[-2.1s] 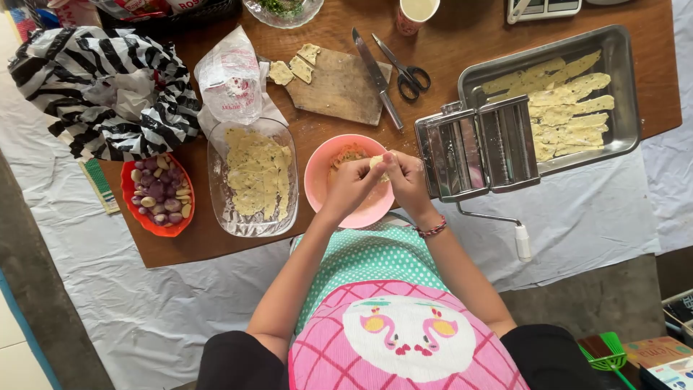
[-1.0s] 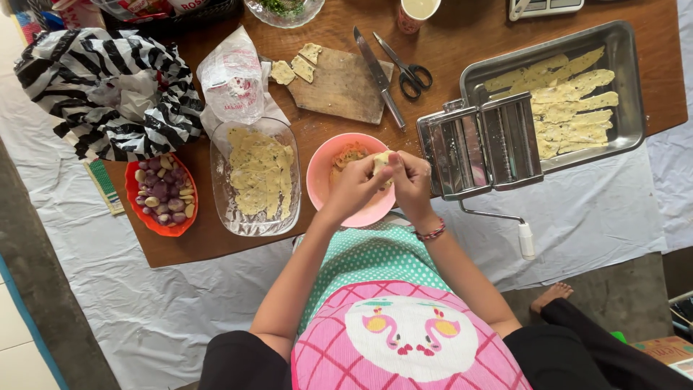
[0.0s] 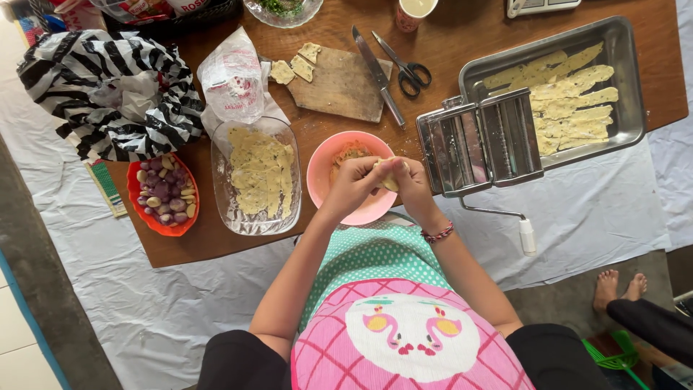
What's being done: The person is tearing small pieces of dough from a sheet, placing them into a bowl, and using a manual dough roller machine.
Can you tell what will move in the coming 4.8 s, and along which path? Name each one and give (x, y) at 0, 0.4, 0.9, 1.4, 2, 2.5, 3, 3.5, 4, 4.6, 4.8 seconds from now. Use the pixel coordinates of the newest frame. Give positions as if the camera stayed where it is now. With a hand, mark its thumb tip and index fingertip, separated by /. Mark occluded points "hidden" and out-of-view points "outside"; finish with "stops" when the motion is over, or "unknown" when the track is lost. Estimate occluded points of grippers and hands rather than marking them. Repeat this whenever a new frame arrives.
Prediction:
flat piece of dough: (388, 175) (389, 171) (398, 163) (476, 146) hidden hidden (449, 149) (449, 149) (449, 149) (419, 150) (424, 136)
dough roller crank with white handle: (526, 233) (526, 233) (526, 233) (529, 223) (440, 218) (438, 247) (520, 228) (410, 241) (516, 238) (429, 240) (483, 248)
left hand: (397, 159)/(386, 184) (382, 152)/(375, 189) (397, 164)/(395, 171) (458, 149)/(470, 144) (453, 139)/(466, 139) (455, 134)/(473, 119) (433, 133)/(442, 144) (439, 140)/(444, 147) (437, 145)/(435, 148) (423, 144)/(422, 138) (416, 139)/(418, 128)
right hand: (397, 155)/(391, 182) (405, 153)/(387, 177) (427, 142)/(397, 153) (512, 210)/(539, 207) (427, 217)/(427, 224) (417, 248)/(422, 262) (515, 226)/(517, 231) (402, 244)/(402, 250) (507, 232)/(508, 237) (411, 242)/(409, 253) (467, 234)/(463, 251)

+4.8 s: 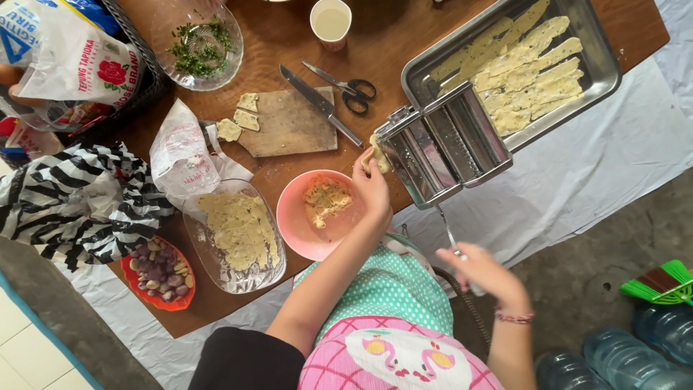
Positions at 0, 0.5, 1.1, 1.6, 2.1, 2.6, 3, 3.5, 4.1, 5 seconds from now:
flat piece of dough: (378, 155) (361, 172) (276, 129) (276, 124) (281, 121) (281, 120) (279, 117) (279, 118) (279, 124) (279, 124)
kitchen knife: (322, 106) (322, 106) (322, 106) (321, 98) (295, 133) (297, 131) (281, 121) (304, 135) (281, 128) (303, 149)
left hand: (370, 161)/(369, 149) (350, 165)/(358, 156) (269, 136)/(265, 140) (281, 152)/(282, 132) (286, 151)/(284, 128) (287, 149)/(284, 126) (291, 149)/(284, 123) (288, 147)/(284, 122) (281, 162)/(273, 134) (283, 167)/(274, 140)
right hand: (441, 250)/(445, 263) (360, 183)/(368, 137) (273, 111)/(270, 106) (335, 139)/(343, 128) (305, 141)/(327, 154) (309, 140)/(330, 156) (305, 136)/(326, 152) (324, 152)/(343, 171) (309, 144)/(330, 161) (320, 163)/(347, 183)

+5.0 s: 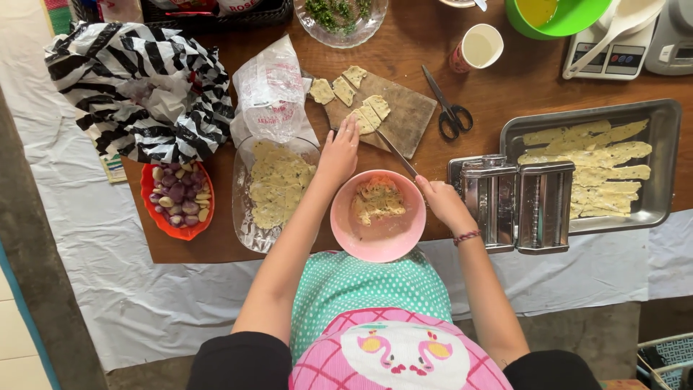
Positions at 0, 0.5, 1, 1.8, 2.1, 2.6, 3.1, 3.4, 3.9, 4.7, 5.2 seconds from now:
kitchen knife: (396, 153) (374, 144) (378, 153) (410, 118) (392, 85) (357, 61) stops
left hand: (352, 155)/(357, 126) (349, 157)/(354, 130) (351, 157)/(353, 129) (351, 125)/(346, 118) (348, 120)/(345, 117) (333, 115)/(334, 110) (324, 119)/(320, 103) (356, 124)/(348, 108) (368, 112)/(365, 108) (358, 110)/(359, 109) (360, 101)/(361, 100)
right hand: (414, 176)/(422, 203) (397, 157)/(407, 179) (397, 158)/(400, 178) (415, 152)/(424, 149) (405, 121)/(408, 112) (374, 104)/(370, 94) (370, 106)/(373, 101) (367, 101)/(368, 97) (367, 101)/(366, 99) (368, 82)/(365, 74) (368, 115)/(365, 110)

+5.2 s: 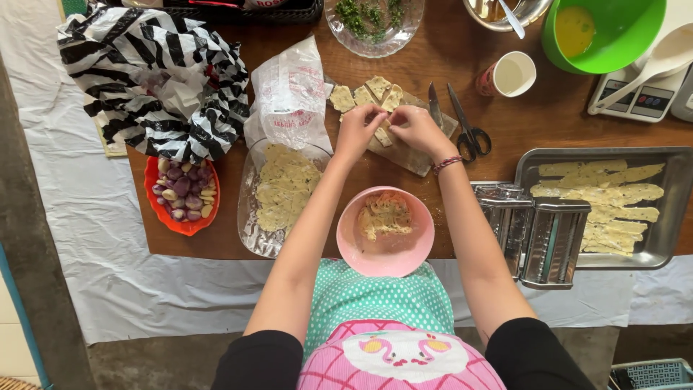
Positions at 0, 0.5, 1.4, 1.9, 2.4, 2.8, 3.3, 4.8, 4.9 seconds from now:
flat piece of dough: (382, 130) (379, 130) (369, 123) (359, 124) (359, 124) (377, 126) stops
left hand: (387, 114)/(387, 113) (368, 117)/(371, 116) (359, 111)/(365, 111) (346, 111)/(354, 109) (348, 118)/(353, 117) (350, 121)/(356, 120) (354, 138)/(361, 138) (361, 227)/(366, 226) (360, 228)/(366, 225)
right hand: (392, 129)/(389, 123) (387, 128)/(381, 120) (373, 134)/(375, 121) (374, 131)/(375, 121) (375, 126)/(376, 121) (379, 116)/(378, 113) (376, 180)/(377, 184) (373, 231)/(373, 226) (376, 234)/(375, 229)

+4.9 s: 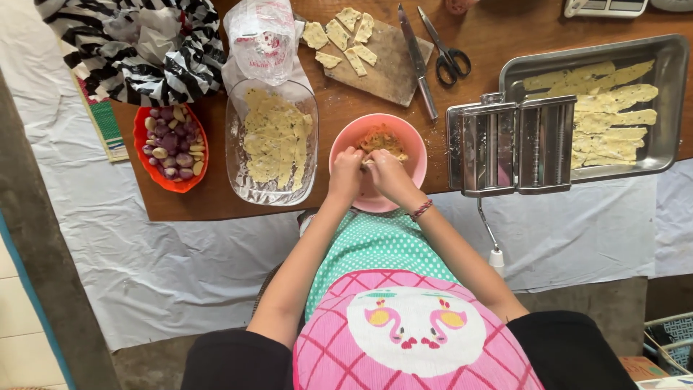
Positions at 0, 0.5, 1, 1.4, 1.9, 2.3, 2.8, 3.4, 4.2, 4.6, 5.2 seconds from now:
small lump of dough: (366, 163) (372, 165) (374, 180) (375, 191) (377, 205) (429, 171) (431, 176) (414, 157) (421, 156) (421, 158) (420, 165)
left hand: (354, 167)/(360, 163) (356, 172)/(359, 164) (358, 176)/(357, 166) (360, 176)/(358, 166) (367, 172)/(360, 159) (417, 172)/(419, 142) (415, 167)/(417, 165) (409, 159)/(403, 152) (401, 151)/(408, 148) (411, 156)/(417, 146) (404, 139)/(399, 159)
right hand: (369, 166)/(368, 163) (371, 170)/(371, 166) (371, 195)/(368, 192) (389, 187)/(388, 184) (377, 198)/(369, 193) (415, 171)/(418, 154) (405, 173)/(422, 154) (408, 153)/(404, 159) (393, 161)/(413, 138) (407, 156)/(397, 167) (422, 151)/(416, 184)

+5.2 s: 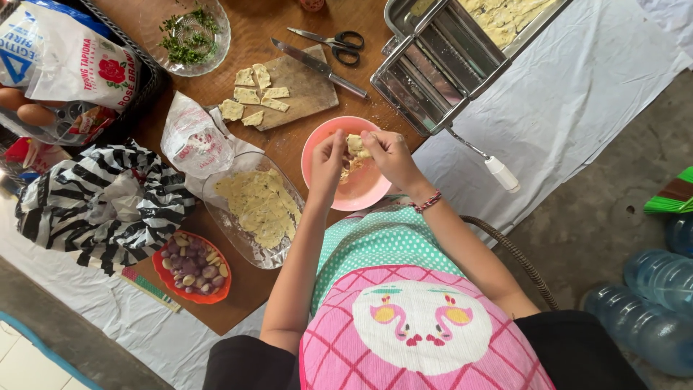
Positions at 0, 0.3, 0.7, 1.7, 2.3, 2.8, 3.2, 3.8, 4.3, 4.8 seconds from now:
dough roller crank with white handle: (501, 173) (501, 173) (501, 173) (524, 121) (465, 133) (461, 185) (523, 128) (474, 139) (435, 175) (475, 143)
small lump of dough: (355, 144) (357, 146) (377, 138) (427, 79) stops
left hand: (342, 132)/(351, 150) (360, 133)/(359, 156) (383, 136)/(377, 154) (413, 82)/(431, 76) (388, 85)/(391, 91) (397, 93)/(412, 93) (402, 102)/(410, 103) (407, 97)/(416, 100) (404, 104)/(402, 109) (400, 105)/(399, 112)
right hand: (362, 131)/(379, 158) (376, 128)/(374, 164) (469, 118)/(463, 132) (513, 125)/(522, 123) (458, 146)/(470, 129) (448, 188)/(453, 189) (518, 131)/(517, 136) (474, 140)/(475, 139) (419, 186)/(422, 190) (473, 143)/(473, 171)

